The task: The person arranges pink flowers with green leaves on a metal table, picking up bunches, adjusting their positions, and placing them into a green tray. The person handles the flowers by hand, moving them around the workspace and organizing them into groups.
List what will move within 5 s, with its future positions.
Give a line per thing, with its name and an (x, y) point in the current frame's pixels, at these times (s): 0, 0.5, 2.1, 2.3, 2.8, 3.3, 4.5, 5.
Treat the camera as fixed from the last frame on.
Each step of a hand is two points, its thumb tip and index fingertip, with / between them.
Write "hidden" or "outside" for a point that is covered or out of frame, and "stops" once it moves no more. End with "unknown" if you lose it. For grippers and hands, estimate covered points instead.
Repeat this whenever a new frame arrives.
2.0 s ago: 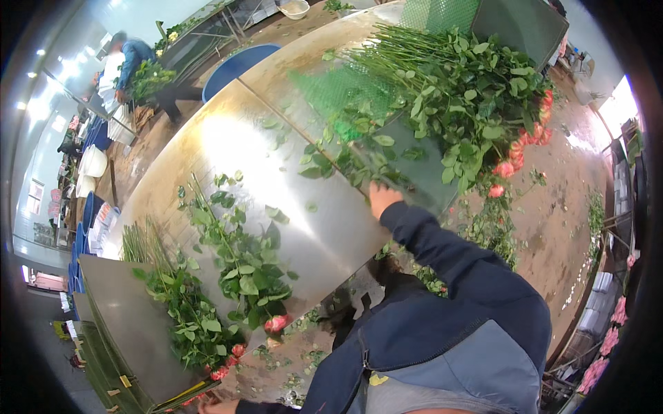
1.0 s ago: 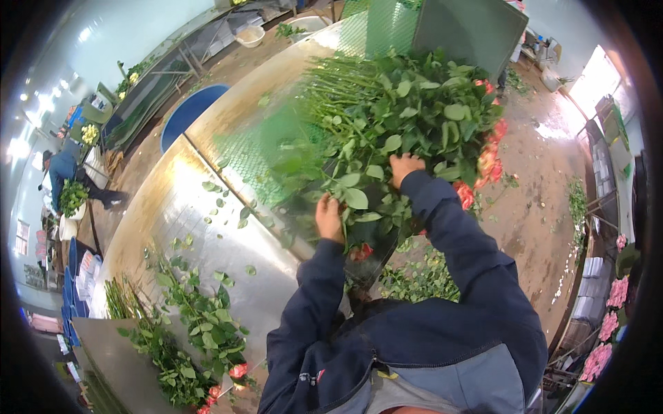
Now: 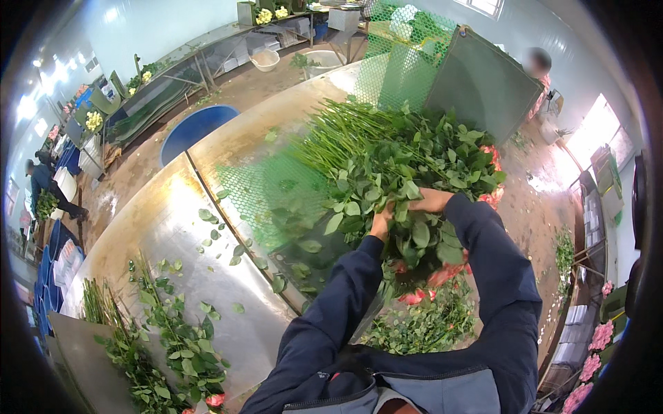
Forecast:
bunch of pink roses: (388, 197) (313, 223) (266, 271) (276, 270) stops
pink rose with leafy stem: hidden hidden (212, 309) (209, 311) (206, 314) (195, 313) (195, 315) (181, 329)
pink rose with leafy stem: hidden hidden hidden hidden hidden hidden (233, 322) (220, 335)
left hand: (392, 203)/(394, 196) (304, 238)/(312, 232) (219, 321)/(219, 321) (212, 323)/(210, 321) (197, 317)/(202, 318) (190, 313)/(185, 311) (212, 330)/(216, 331) (194, 337)/(195, 329)
right hand: (407, 206)/(403, 198) (327, 255)/(326, 232) (307, 285)/(306, 270) (249, 329)/(247, 315) (239, 319)/(238, 309) (236, 348)/(234, 340) (244, 339)/(249, 327) (221, 356)/(214, 335)

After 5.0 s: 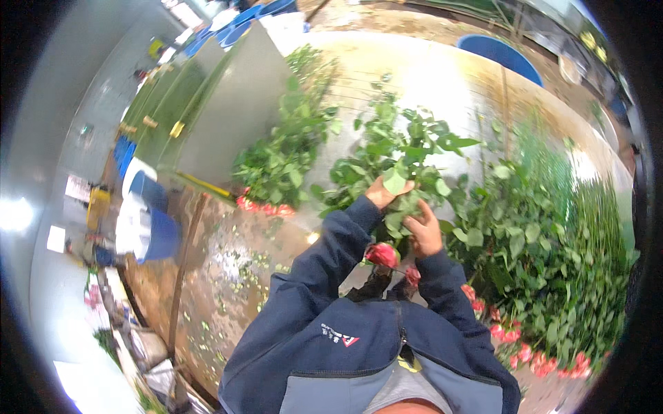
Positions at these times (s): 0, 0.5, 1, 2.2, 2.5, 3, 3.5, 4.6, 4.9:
pink rose with leafy stem: (406, 166) (154, 110) (230, 122) hidden hidden hidden hidden hidden hidden
pink rose with leafy stem: (425, 207) (372, 139) (302, 108) (167, 102) hidden hidden hidden hidden hidden
pink rose with leafy stem: hidden hidden hidden hidden hidden (444, 210) (417, 196) (416, 197) (413, 188)
left hand: (412, 185)/(414, 180) (146, 120)/(145, 97) (230, 130)/(230, 117) (161, 123)/(164, 112) (173, 127)/(179, 122) (133, 198)/(129, 191) (411, 218)/(406, 205) (411, 222)/(411, 220) (414, 222)/(418, 219)
right hand: (407, 220)/(415, 200) (378, 195)/(386, 166) (300, 157)/(314, 130) (172, 109)/(173, 82) (372, 150)/(389, 134) (438, 220)/(453, 213) (412, 220)/(417, 211) (424, 229)/(433, 218) (424, 215)/(426, 209)

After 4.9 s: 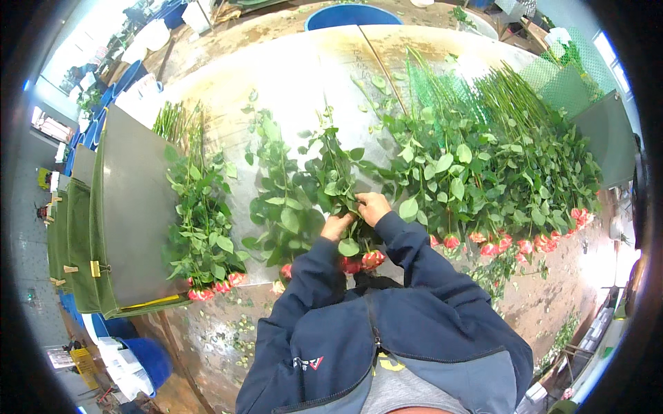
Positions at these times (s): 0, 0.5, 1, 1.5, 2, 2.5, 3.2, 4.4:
pink rose with leafy stem: (331, 186) (232, 212) (89, 241) hidden hidden hidden hidden hidden
pink rose with leafy stem: hidden hidden hidden (419, 169) (380, 159) (395, 165) (340, 179) (187, 223)
pink rose with leafy stem: hidden hidden hidden hidden hidden hidden (370, 178) (335, 190)
left hand: (352, 214)/(353, 209) (230, 252)/(231, 227) (85, 262)/(83, 250) (93, 272)/(89, 264) (281, 211)/(280, 204) (401, 163)/(406, 159) (351, 203)/(345, 195) (183, 244)/(173, 238)
right hand: (357, 204)/(355, 197) (360, 201)/(359, 196) (369, 191)/(371, 188) (411, 191)/(425, 178) (371, 205)/(377, 185) (429, 204)/(423, 182) (369, 217)/(368, 203) (335, 220)/(333, 208)

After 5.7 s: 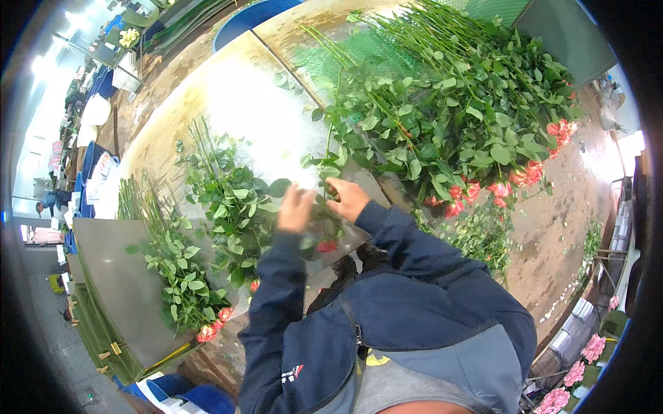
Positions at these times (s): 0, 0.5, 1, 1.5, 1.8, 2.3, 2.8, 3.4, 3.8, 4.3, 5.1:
pink rose with leafy stem: (327, 171) (309, 189) (300, 201) (332, 179) (326, 184) (293, 191) (293, 186) (290, 190) (205, 218) (184, 271) hidden
pink rose with leafy stem: (388, 129) (373, 136) (353, 153) (340, 137) (331, 148) (359, 122) hidden hidden hidden hidden hidden
leafy rose stem: hidden hidden hidden hidden hidden hidden hidden (336, 146) (355, 143) (332, 151) (341, 163)
left hand: (303, 193)/(296, 186) (317, 199)/(317, 191) (303, 202)/(302, 196) (336, 178)/(338, 168) (325, 187)/(332, 182) (281, 198)/(291, 203) (302, 204)/(298, 200) (292, 197)/(306, 199) (203, 229)/(221, 222) (176, 294)/(174, 288) (317, 188)/(318, 183)
right hand: (329, 201)/(329, 184) (395, 159)/(393, 144) (368, 185)/(366, 160) (348, 175)/(344, 149) (354, 170)/(352, 153) (364, 152)/(356, 136) (300, 195)/(300, 194) (344, 162)/(348, 154) (365, 164)/(369, 153) (334, 177)/(344, 164) (370, 196)/(369, 182)

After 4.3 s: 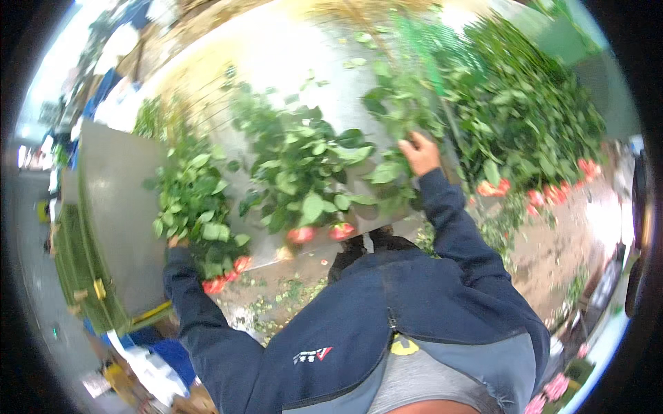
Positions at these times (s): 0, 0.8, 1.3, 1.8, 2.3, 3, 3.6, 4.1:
leafy rose stem: (404, 119) (431, 129) hidden hidden hidden hidden hidden hidden
pink rose with leafy stem: hidden (487, 130) (481, 121) (464, 107) (368, 122) (321, 129) (183, 185) (75, 318)
pale pink rose with leafy stem: hidden hidden hidden (459, 120) (388, 135) (370, 155) (346, 158) (199, 208)
left hand: (177, 231)/(175, 223) (387, 148)/(387, 144) (466, 140)/(453, 129) (442, 130)/(442, 128) (358, 148)/(358, 149) (297, 136)/(304, 127) (186, 206)/(184, 192) (70, 320)/(65, 309)
right hand: (401, 143)/(409, 135) (448, 168)/(449, 155) (501, 206)/(501, 202) (447, 159)/(450, 149) (379, 175)/(374, 168) (383, 179)/(379, 174) (355, 191)/(350, 191) (210, 229)/(210, 228)

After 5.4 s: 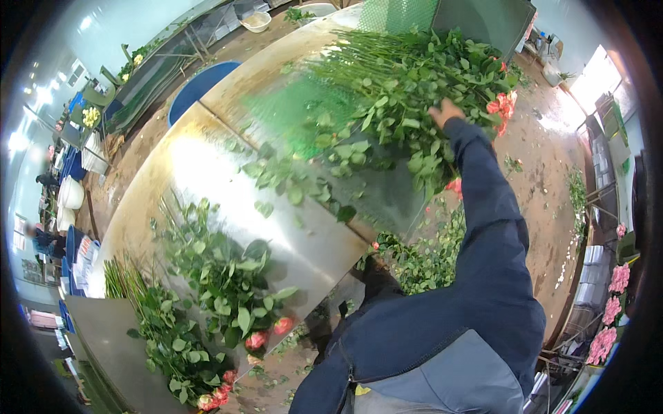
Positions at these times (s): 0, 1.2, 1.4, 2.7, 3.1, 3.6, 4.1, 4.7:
bunch of pink roses: (420, 114) (392, 138) (350, 145) (297, 199) (297, 199) (312, 196) stops
pink rose with leafy stem: hidden hidden hidden (351, 164) (335, 163) (276, 237) (376, 159) (550, 85)
left hand: outside (387, 145)/(368, 151) (345, 175)/(344, 169) (288, 230)/(283, 226) (288, 242)/(280, 233) (267, 260)/(267, 255) (290, 245)/(284, 238) (273, 240)/(262, 236)
right hand: (431, 111)/(443, 101) (406, 125)/(403, 118) (382, 130)/(372, 125) (379, 123)/(383, 114) (354, 157)/(347, 152) (279, 253)/(280, 251) (388, 152)/(374, 140) (549, 93)/(547, 90)

